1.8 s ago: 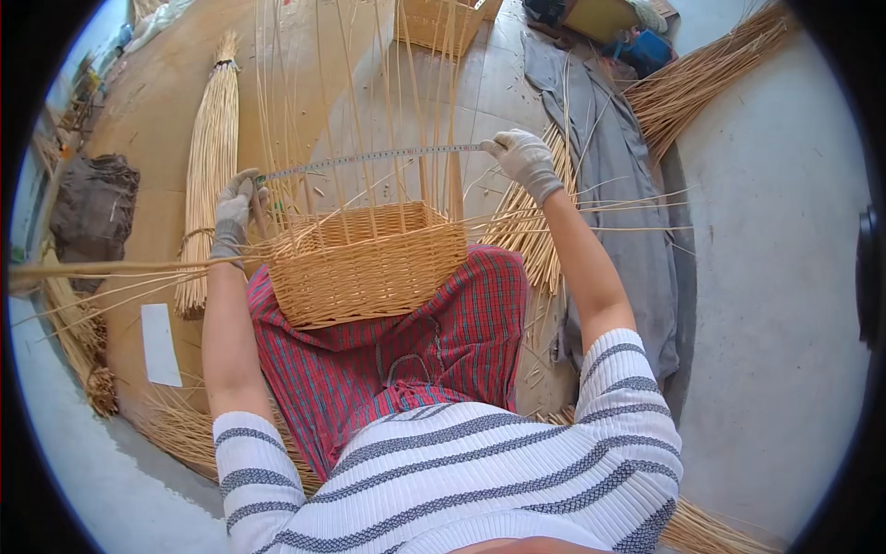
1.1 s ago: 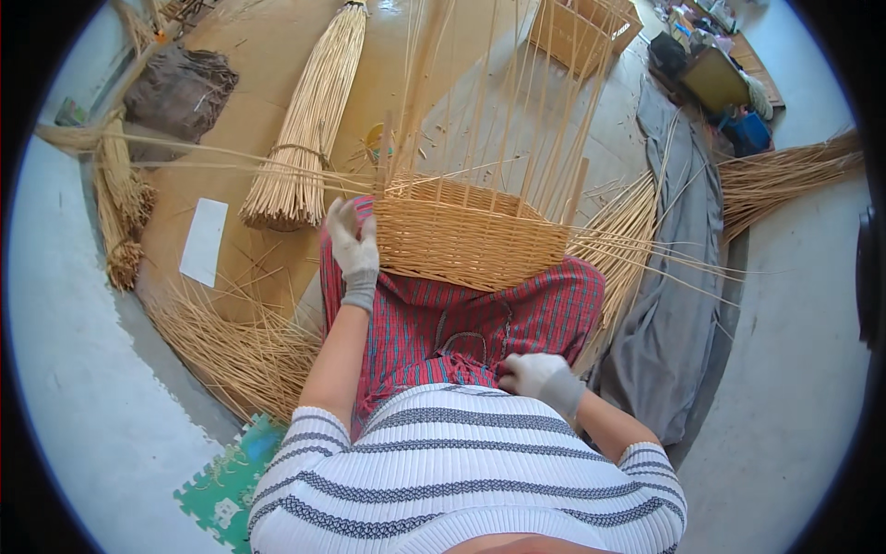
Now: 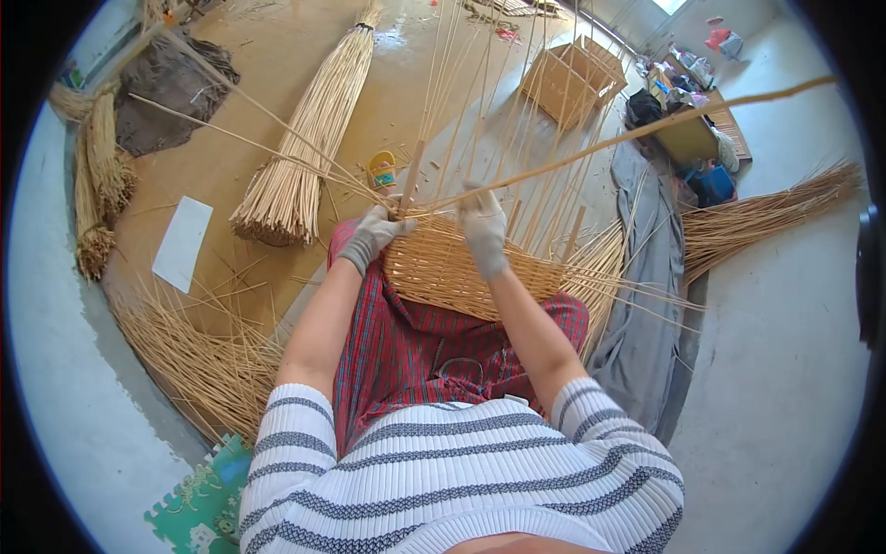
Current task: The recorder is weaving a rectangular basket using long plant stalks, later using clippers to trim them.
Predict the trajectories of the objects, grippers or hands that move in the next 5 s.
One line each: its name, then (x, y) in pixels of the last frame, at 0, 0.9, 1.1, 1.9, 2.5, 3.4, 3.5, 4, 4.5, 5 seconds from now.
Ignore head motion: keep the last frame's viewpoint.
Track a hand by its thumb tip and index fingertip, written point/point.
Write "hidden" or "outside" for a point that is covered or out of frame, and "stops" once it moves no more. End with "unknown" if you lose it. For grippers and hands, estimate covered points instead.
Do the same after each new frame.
rectangular wicker basket: (468, 266) (467, 271) (466, 271) (447, 268) (446, 268) (443, 268) (441, 268) (462, 272) stops
left hand: (416, 225)/(415, 200) (454, 265)/(462, 233) (455, 262)/(467, 231) (491, 284)/(506, 243) (529, 290)/(540, 255) (563, 218)/(559, 209) (570, 223)/(566, 214) (397, 242)/(392, 220) (392, 251)/(390, 221) (390, 254)/(386, 220)
right hand: (461, 195)/(463, 185) (488, 182)/(520, 150) (479, 220)/(509, 182) (528, 208)/(531, 194) (582, 223)/(592, 209) (542, 254)/(550, 258) (545, 252)/(552, 255) (445, 199)/(458, 190) (409, 181)/(424, 193) (425, 171)/(414, 178)

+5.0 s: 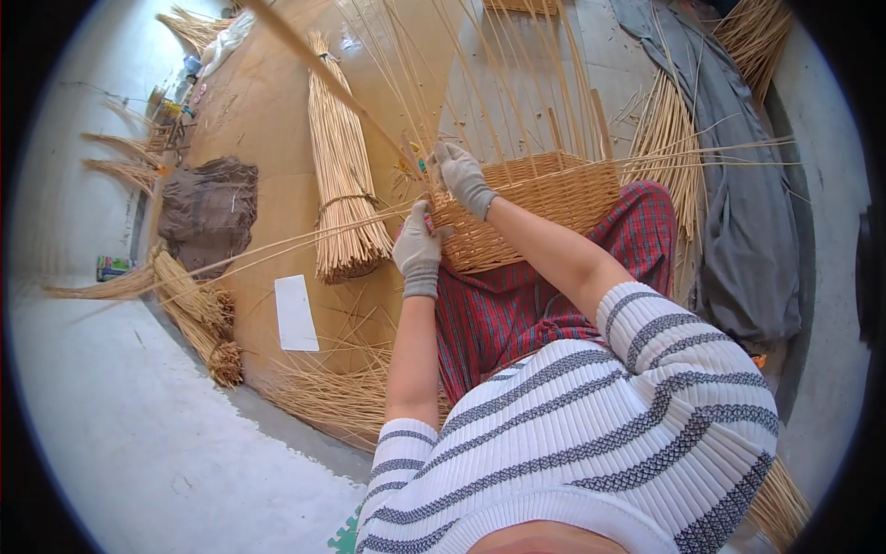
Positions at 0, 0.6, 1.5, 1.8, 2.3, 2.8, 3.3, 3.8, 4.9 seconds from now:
left hand: (448, 234)/(426, 208) (453, 228)/(426, 213) (513, 218)/(497, 173) (529, 215)/(515, 174) (578, 209)/(570, 161) (412, 209)/(408, 215) (445, 206)/(429, 187) (443, 194)/(429, 187) (494, 179)/(481, 162)
right hand: (431, 147)/(428, 158) (499, 158)/(488, 166) (563, 157)/(561, 155) (562, 124)/(560, 126) (637, 137)/(630, 120) (508, 240)/(500, 234) (457, 212)/(447, 210) (435, 128)/(424, 103) (506, 149)/(504, 130)

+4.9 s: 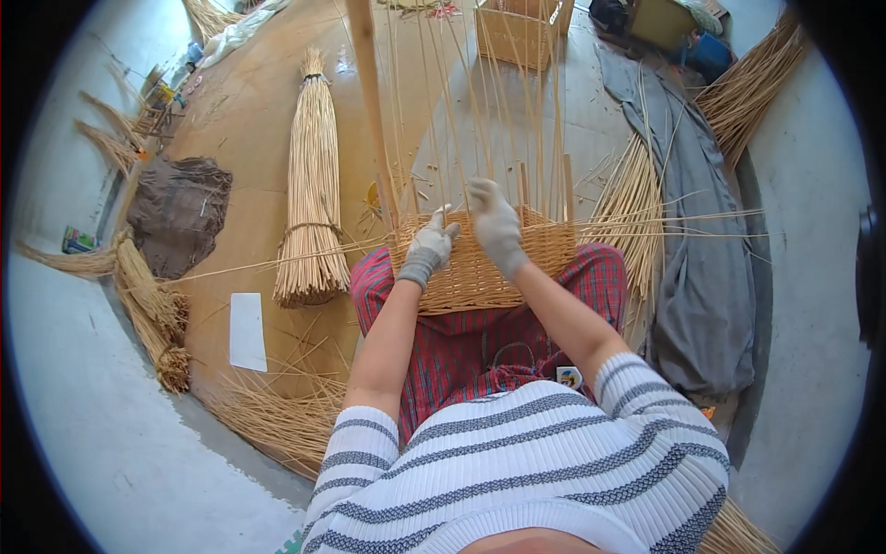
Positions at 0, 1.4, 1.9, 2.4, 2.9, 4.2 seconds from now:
left hand: (457, 228)/(447, 210) (542, 237)/(538, 196) (550, 240)/(555, 222) (401, 237)/(379, 242) (397, 264)/(381, 255) (445, 263)/(434, 224)
right hand: (473, 202)/(474, 183) (574, 203)/(578, 185) (567, 205)/(566, 174) (498, 222)/(495, 204) (433, 244)/(435, 232) (500, 194)/(503, 174)

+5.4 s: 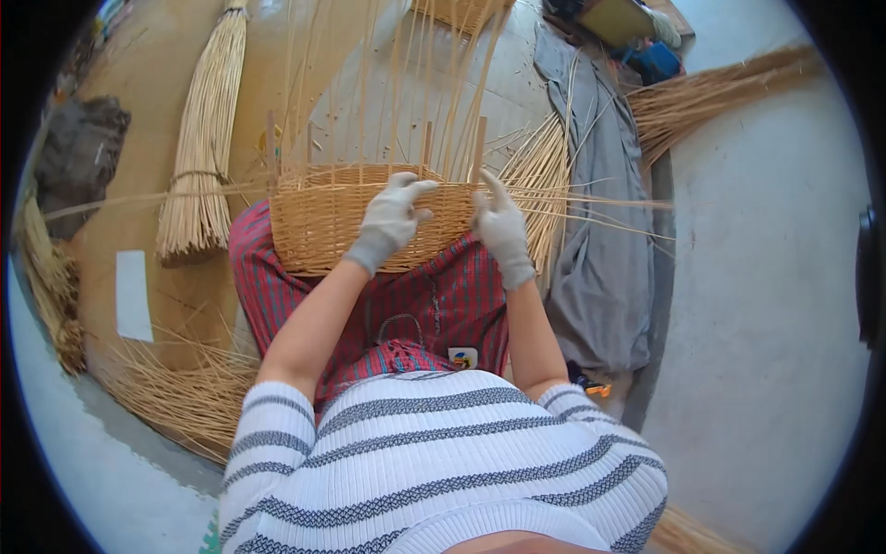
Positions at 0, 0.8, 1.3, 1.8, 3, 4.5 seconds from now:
left hand: (413, 212)/(417, 183) (295, 200)/(288, 177) (292, 184)/(280, 173) (347, 220)/(344, 178) (289, 230)/(271, 204) (319, 231)/(308, 185)
right hand: (485, 198)/(483, 192) (352, 179)/(345, 173) (384, 164)/(392, 144) (400, 135)/(408, 108) (283, 138)/(303, 137) (327, 118)/(324, 101)

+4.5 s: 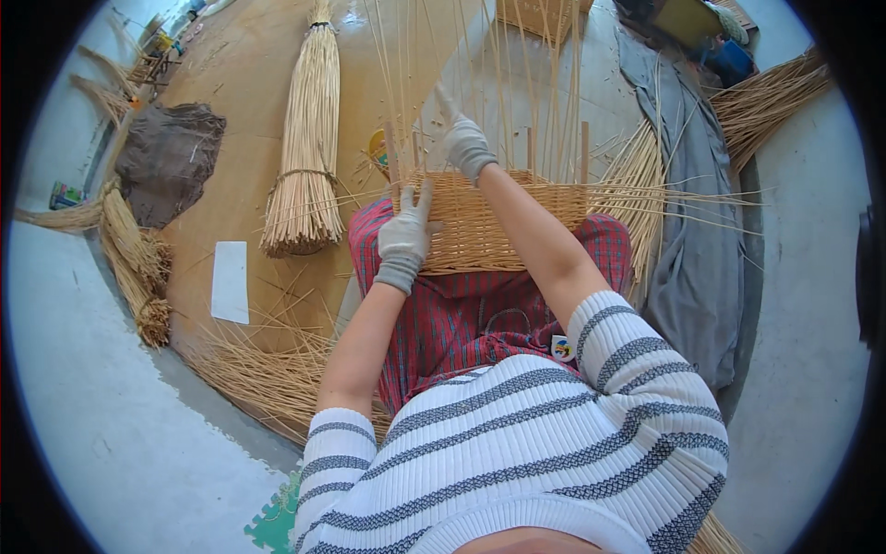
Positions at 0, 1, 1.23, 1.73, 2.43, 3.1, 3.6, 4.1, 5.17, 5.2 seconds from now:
left hand: (436, 227)/(426, 183) (411, 201)/(391, 195) (409, 206)/(391, 198) (408, 212)/(385, 196) (411, 194)/(405, 185) (475, 218)/(466, 185) (413, 207)/(385, 185) (398, 184)/(397, 185) (435, 214)/(414, 184) (445, 217)/(425, 183)
right hand: (441, 123)/(437, 107) (494, 215)/(486, 196) (375, 241)/(360, 216) (358, 232)/(357, 218) (414, 136)/(408, 107) (472, 129)/(471, 95) (420, 216)/(410, 210) (386, 109)/(389, 104) (498, 175)/(494, 174) (497, 173)/(492, 172)

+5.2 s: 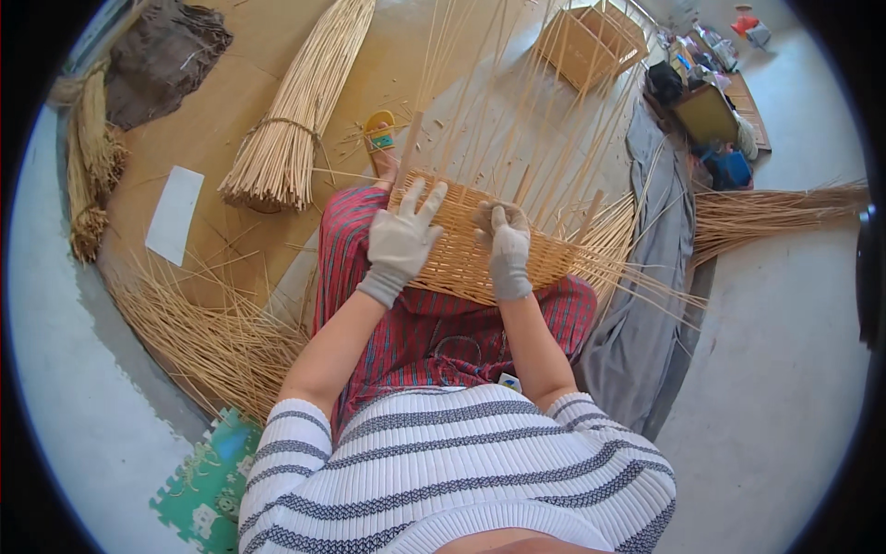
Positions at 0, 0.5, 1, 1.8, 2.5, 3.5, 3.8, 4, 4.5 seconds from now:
rectangular wicker basket: (478, 244) (478, 240) (475, 238) (472, 246) (474, 244) (579, 286) (577, 291) (577, 298) (576, 300)
left hand: (435, 230)/(429, 189) (442, 235)/(442, 195) (397, 207)/(383, 190) (402, 186)/(398, 182) (388, 140)/(397, 151) (545, 430)/(536, 430) (531, 430)/(526, 415) (473, 358)/(476, 338) (650, 317)/(669, 290)
right hand: (499, 204)/(495, 201) (507, 225)/(511, 198) (350, 202)/(360, 198) (476, 155)/(476, 133) (590, 178)/(584, 182) (698, 186)/(691, 194) (697, 211)/(692, 212) (676, 249)/(668, 248) (690, 364)/(706, 355)

